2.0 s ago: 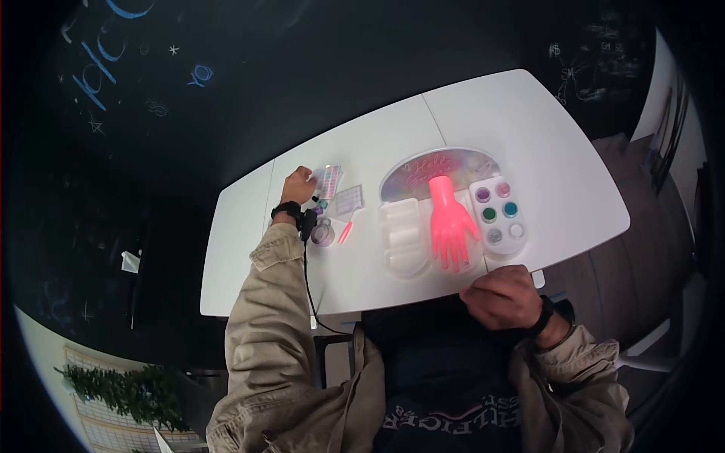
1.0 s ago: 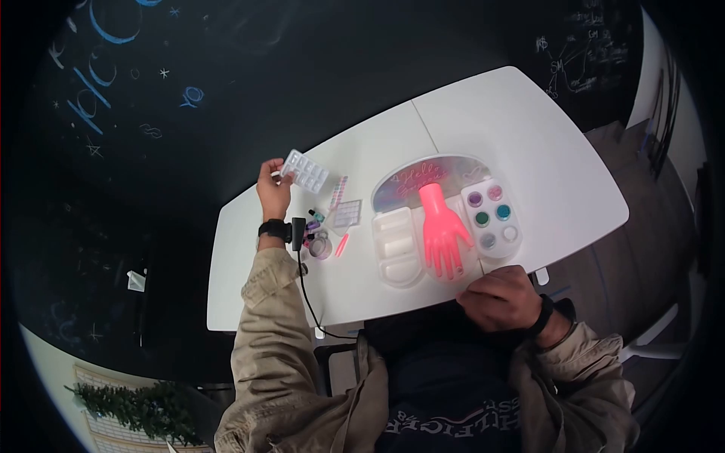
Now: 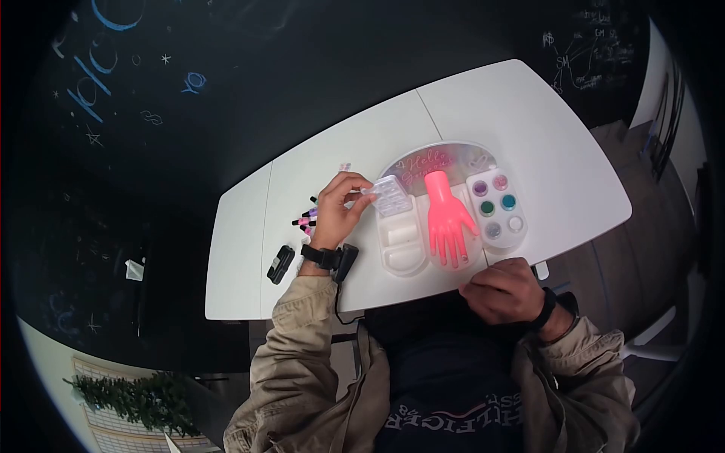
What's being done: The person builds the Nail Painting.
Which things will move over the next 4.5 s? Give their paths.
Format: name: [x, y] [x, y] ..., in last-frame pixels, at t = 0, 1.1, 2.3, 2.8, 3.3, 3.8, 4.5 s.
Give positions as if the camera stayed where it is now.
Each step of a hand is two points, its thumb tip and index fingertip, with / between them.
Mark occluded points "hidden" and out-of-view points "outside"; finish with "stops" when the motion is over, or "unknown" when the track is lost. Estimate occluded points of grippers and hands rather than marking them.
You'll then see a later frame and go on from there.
clear plastic tray of false nails: hidden [356, 192] [382, 188] stops
left hand: [371, 196]/[371, 185] [356, 206]/[353, 173] [377, 204]/[370, 199] [358, 202]/[360, 195] [302, 219]/[298, 213] [313, 221]/[309, 213] [279, 237]/[278, 230]

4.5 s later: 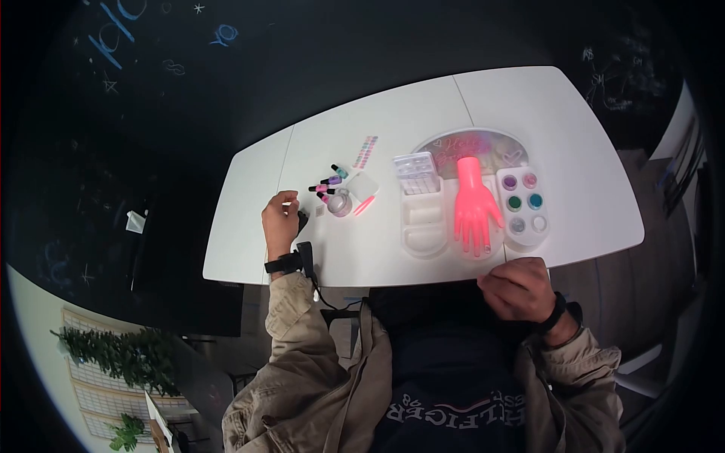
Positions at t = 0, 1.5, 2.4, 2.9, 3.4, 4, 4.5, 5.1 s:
round clear jar: [340, 204] [388, 202] [428, 215] stops
left hand: [293, 201]/[294, 193] [397, 211]/[395, 186] [432, 231]/[435, 206] [423, 226]/[435, 217] [387, 203]/[393, 192] [323, 215]/[319, 207] [326, 203]/[329, 197] [393, 221]/[406, 216]

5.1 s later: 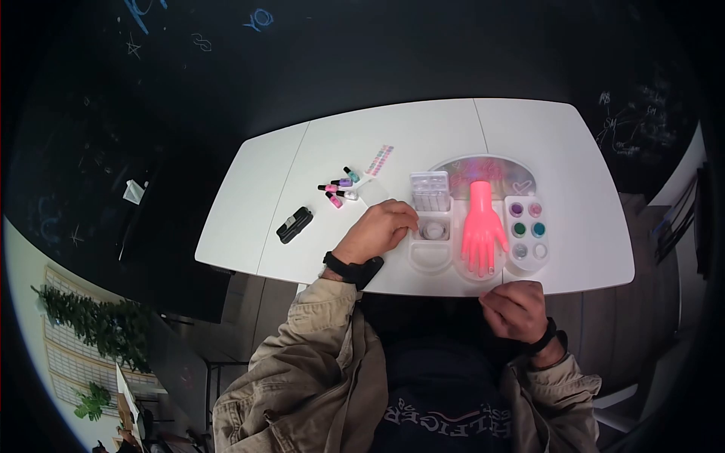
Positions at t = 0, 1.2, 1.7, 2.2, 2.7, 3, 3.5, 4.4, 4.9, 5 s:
translucent square sheet: [373, 191] [380, 191] [403, 210] [427, 224] stops
colorful nail sticker strip: [379, 160] [379, 160] [379, 160] [379, 160] [379, 160] [379, 160] [383, 158] [376, 147] [387, 115] [405, 135]
left hand: [402, 230]/[415, 227] [385, 205]/[374, 172] [417, 221]/[392, 200] [430, 221]/[415, 213] [399, 209]/[393, 201] [368, 187]/[359, 183] [378, 173]/[371, 165] [372, 164]/[365, 167] [380, 136]/[370, 124] [393, 144]/[382, 123]

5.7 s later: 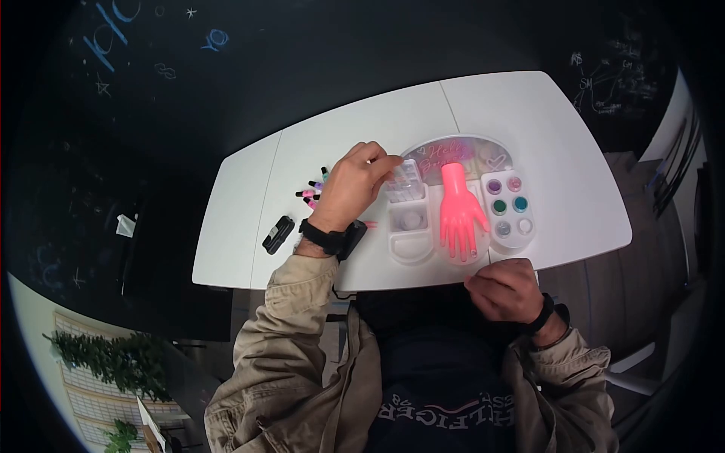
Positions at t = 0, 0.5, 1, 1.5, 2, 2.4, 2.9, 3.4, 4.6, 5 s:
pink tweezers: [369, 224] [369, 224] [363, 225] [367, 206] [387, 198] [392, 200] stops
light pink nail polish bottle: [310, 203] [310, 203] [310, 203] [310, 203] [310, 203] [310, 203] [310, 203] hidden [326, 214] [386, 234]
left hand: [389, 174]/[394, 165] [362, 169]/[364, 161] [349, 224]/[350, 210] [353, 211]/[358, 206] [374, 199]/[379, 194] [384, 199]/[385, 193] [377, 200]/[381, 194] [324, 191]/[323, 187] [330, 220]/[324, 205] [392, 243]/[389, 227]

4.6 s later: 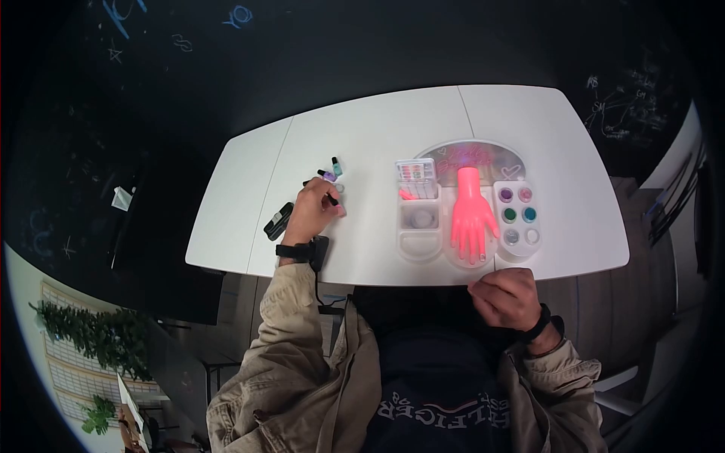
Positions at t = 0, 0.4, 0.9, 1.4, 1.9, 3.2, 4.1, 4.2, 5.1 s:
light pink nail polish bottle: [335, 204] [399, 229] [405, 235] stops
bright pink nail polish bottle: [315, 182] [315, 182] [315, 182] [315, 181] [315, 181] [414, 236] stops
purple nail polish bottle: [327, 176] [327, 176] [327, 176] [327, 176] [327, 176] [327, 176] [327, 176] [328, 174] [364, 178]
left hand: [338, 210]/[334, 195] [403, 240]/[402, 223] [409, 243]/[410, 230] [344, 187]/[334, 173] [309, 188]/[309, 180] [410, 244]/[419, 206] [313, 170]/[322, 161] [312, 173]/[322, 164] [353, 184]/[358, 171]

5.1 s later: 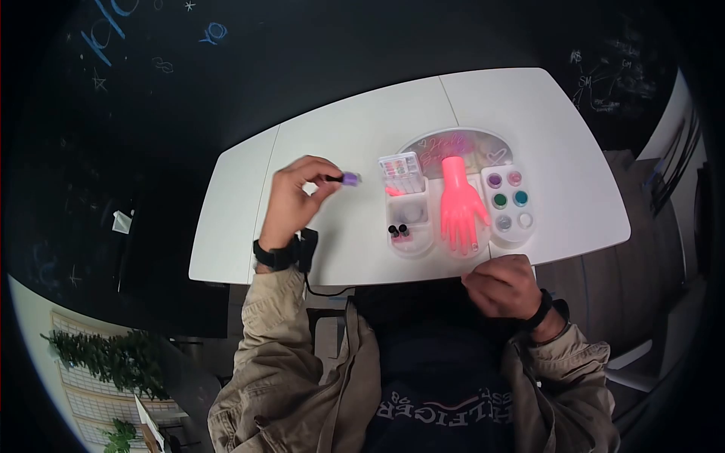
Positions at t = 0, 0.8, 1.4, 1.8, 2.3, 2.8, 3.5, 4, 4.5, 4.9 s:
purple nail polish bottle: [344, 179] [413, 233] stops
teal nail polish bottle: [325, 170] [325, 170] [325, 170] [325, 170] [323, 170] [413, 214] [425, 233] stops
white nail polish bottle: [324, 192] [324, 192] [324, 192] [324, 192] [324, 192] [324, 192] [324, 192] [324, 191] [323, 190] [347, 200]
left hand: [336, 186]/[339, 173] [408, 238]/[421, 220] [332, 162]/[334, 156] [306, 164]/[320, 159] [313, 170]/[319, 164] [403, 221]/[418, 209] [418, 240]/[433, 222] [338, 186]/[342, 173] [317, 198]/[315, 189] [341, 204]/[340, 190]

